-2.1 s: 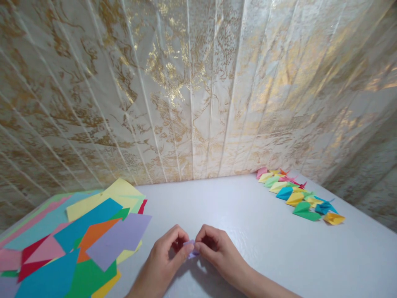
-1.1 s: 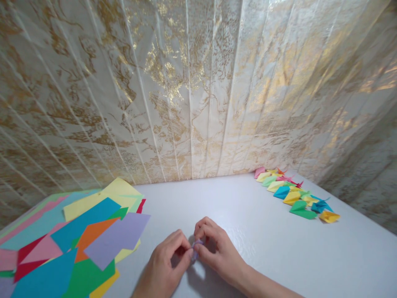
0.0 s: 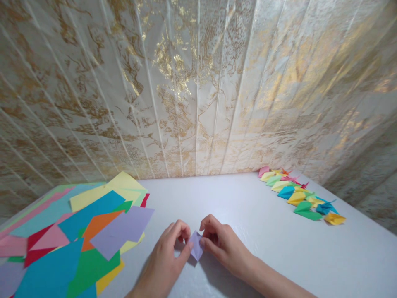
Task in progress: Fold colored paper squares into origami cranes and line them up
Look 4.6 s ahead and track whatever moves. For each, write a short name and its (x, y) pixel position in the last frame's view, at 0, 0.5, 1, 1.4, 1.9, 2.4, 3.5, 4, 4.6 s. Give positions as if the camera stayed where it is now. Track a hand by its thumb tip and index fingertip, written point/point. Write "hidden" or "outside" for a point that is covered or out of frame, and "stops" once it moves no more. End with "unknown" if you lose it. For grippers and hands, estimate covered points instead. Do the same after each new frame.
folded lavender origami paper: (197, 246) (196, 253) (197, 252) (198, 252) (201, 253) (202, 249) stops
left hand: (189, 242)/(190, 245) (187, 250)/(197, 256) (191, 254)/(197, 260) (194, 253)/(196, 259) (196, 248)/(201, 254) (194, 241)/(198, 248) (195, 236)/(199, 243) (194, 239)/(199, 243) (195, 233)/(198, 243)
right hand: (204, 242)/(200, 236) (200, 256)/(201, 260) (206, 253)/(203, 258) (206, 252)/(204, 257) (216, 246)/(204, 252) (204, 239)/(205, 243) (200, 253)/(199, 239) (202, 245)/(199, 242) (199, 240)/(200, 241)

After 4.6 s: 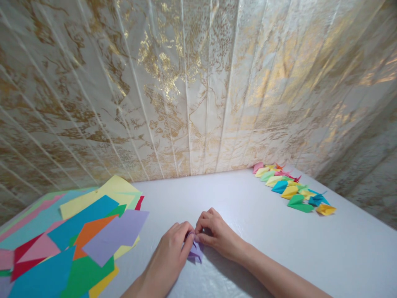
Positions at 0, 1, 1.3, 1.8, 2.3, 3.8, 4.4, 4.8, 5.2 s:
folded lavender origami paper: (195, 249) (194, 242) (193, 237) (196, 243) (198, 238) (194, 242) (196, 241) (198, 247) (198, 245)
left hand: (190, 233)/(193, 243) (190, 226)/(189, 218) (203, 237)/(206, 234) (204, 244)/(207, 244) (201, 232)/(203, 247) (196, 232)/(195, 258) (189, 243)/(188, 219) (194, 275)/(197, 247) (202, 290)/(201, 248)
right hand: (195, 240)/(195, 240) (197, 232)/(199, 234) (201, 231)/(199, 232) (204, 237)/(192, 242) (197, 229)/(194, 230) (200, 225)/(194, 229) (198, 232)/(196, 235) (199, 232)/(196, 229) (200, 231)/(196, 217)

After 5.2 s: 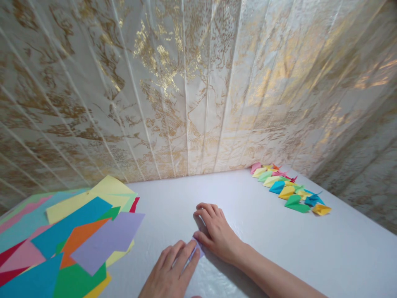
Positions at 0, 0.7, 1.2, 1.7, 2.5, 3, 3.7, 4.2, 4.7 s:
folded lavender origami paper: (196, 248) (195, 246) (196, 246) (195, 246) (193, 248) (195, 250) (194, 268) (196, 266) (200, 265)
left hand: (200, 295)/(199, 251) (200, 293)/(199, 252) (178, 277)/(198, 262) (176, 279)/(195, 264) (183, 285)/(194, 269) (184, 290)/(196, 259) (186, 279)/(197, 264) (187, 267)/(198, 266) (193, 254)/(199, 262)
right hand: (198, 233)/(194, 218) (198, 225)/(194, 205) (197, 225)/(194, 205) (191, 240)/(192, 210) (191, 245)/(191, 210) (200, 233)/(193, 240) (194, 238)/(189, 233) (206, 275)/(196, 261) (206, 260)/(204, 256)

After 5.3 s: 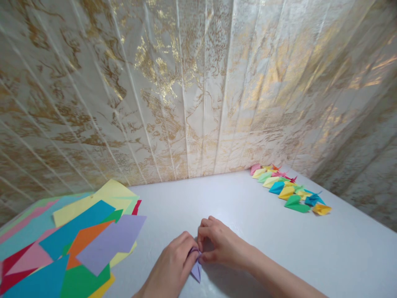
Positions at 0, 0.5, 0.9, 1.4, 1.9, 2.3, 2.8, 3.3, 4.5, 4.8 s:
folded lavender origami paper: (196, 266) (195, 266) (195, 267) (190, 236) (191, 241) (191, 244) (190, 237) (189, 237) (194, 243) (193, 245)
left hand: (195, 250)/(199, 260) (193, 251)/(197, 256) (195, 243)/(197, 259) (189, 235)/(186, 222) (202, 250)/(200, 241) (200, 244)/(201, 240) (192, 231)/(195, 240) (192, 230)/(191, 243) (192, 279)/(195, 248) (197, 279)/(197, 246)
right hand: (199, 264)/(201, 252) (199, 263)/(198, 253) (197, 261)/(201, 254) (194, 232)/(201, 235) (194, 244)/(185, 240) (198, 240)/(187, 244) (192, 229)/(190, 225) (196, 224)/(193, 225) (196, 230)/(197, 229) (194, 237)/(196, 229)

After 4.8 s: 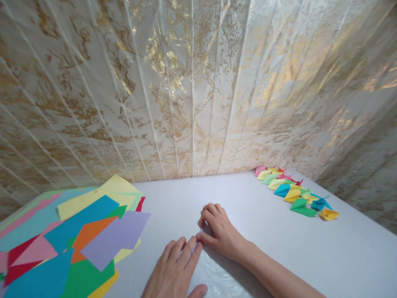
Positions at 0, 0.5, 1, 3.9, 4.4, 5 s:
right hand: (198, 237)/(200, 228) (201, 225)/(199, 213) (199, 236)/(196, 214) (210, 241)/(201, 251) (207, 242)/(201, 243) (200, 253)/(200, 253)

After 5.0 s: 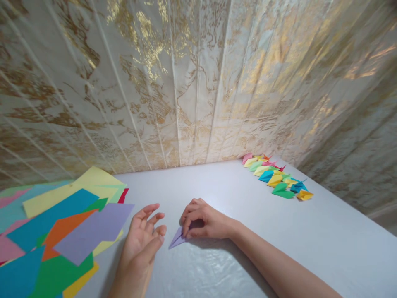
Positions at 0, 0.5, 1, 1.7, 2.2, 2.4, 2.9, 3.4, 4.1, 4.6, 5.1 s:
folded lavender origami paper: (179, 238) (178, 234) (179, 229) (171, 220) (172, 220) (173, 221) (177, 226) (176, 225) stops
left hand: (166, 227)/(154, 207) (178, 240)/(179, 223) (176, 227)/(174, 233) (169, 219)/(165, 229) (172, 220)/(170, 222) (172, 221)/(166, 214) (178, 224)/(175, 236) (177, 224)/(172, 234) stops
right hand: (184, 239)/(184, 239) (182, 232)/(183, 234) (180, 224)/(179, 223) (193, 199)/(194, 204) (177, 221)/(178, 226) (176, 221)/(177, 217) (173, 221)/(177, 224) (176, 217)/(180, 220) (177, 218)/(181, 220) (175, 222)/(180, 222) (178, 223)/(179, 228)

